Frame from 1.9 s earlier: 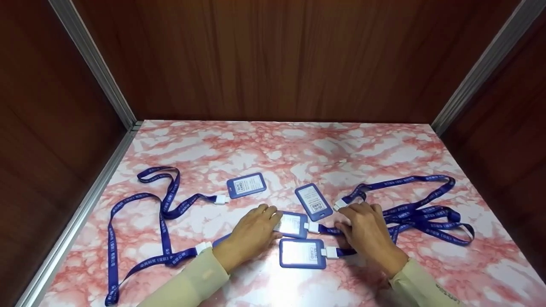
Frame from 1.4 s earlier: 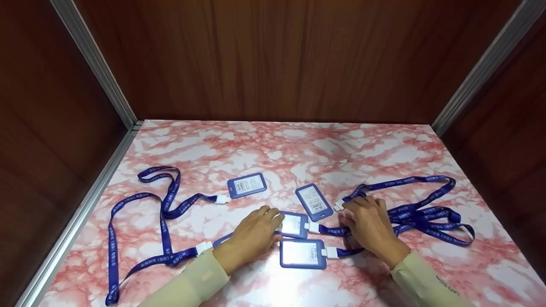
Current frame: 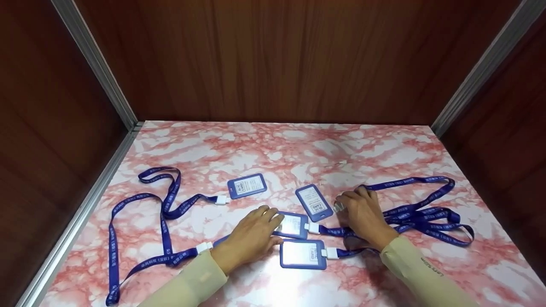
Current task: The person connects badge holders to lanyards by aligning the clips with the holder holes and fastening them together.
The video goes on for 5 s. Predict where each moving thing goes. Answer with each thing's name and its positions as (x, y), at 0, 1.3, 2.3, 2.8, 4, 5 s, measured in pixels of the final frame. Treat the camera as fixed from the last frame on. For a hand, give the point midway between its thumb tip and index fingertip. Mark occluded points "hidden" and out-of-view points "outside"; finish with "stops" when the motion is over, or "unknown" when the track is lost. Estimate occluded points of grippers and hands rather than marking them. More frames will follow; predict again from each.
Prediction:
left hand: (288, 224) (290, 225) (294, 221) (299, 216) (314, 204) (321, 198)

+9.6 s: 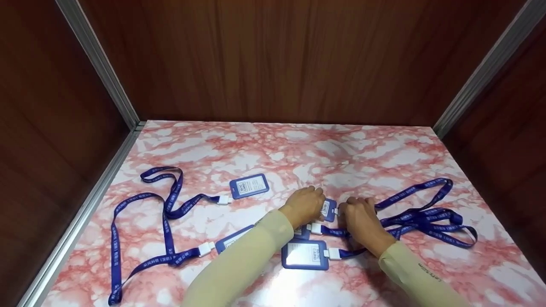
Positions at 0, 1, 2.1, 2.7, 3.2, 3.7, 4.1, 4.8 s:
left hand: (326, 208) (326, 207) (312, 197) (303, 203) (295, 206) (288, 209) (277, 212) (261, 217)

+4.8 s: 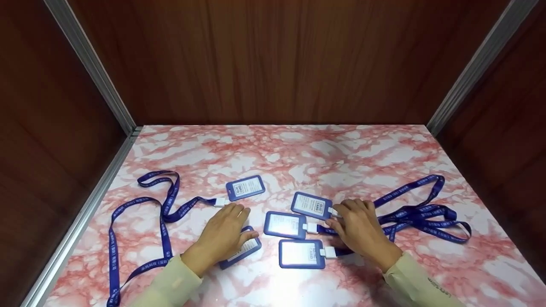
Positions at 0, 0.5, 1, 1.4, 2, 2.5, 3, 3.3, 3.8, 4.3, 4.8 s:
left hand: (258, 218) (247, 222) (234, 227) (224, 232) (211, 248) (208, 251) stops
right hand: (334, 211) (329, 214) (330, 215) (329, 215) (327, 216) (323, 217) (317, 219) (312, 219) (299, 223) (288, 228) (279, 230)

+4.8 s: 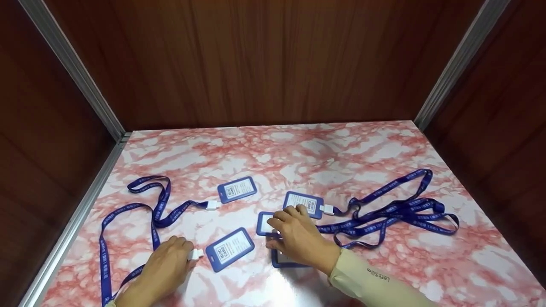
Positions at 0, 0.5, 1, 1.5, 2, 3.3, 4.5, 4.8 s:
right hand: (271, 230) (264, 237) (254, 241) (247, 245) stops

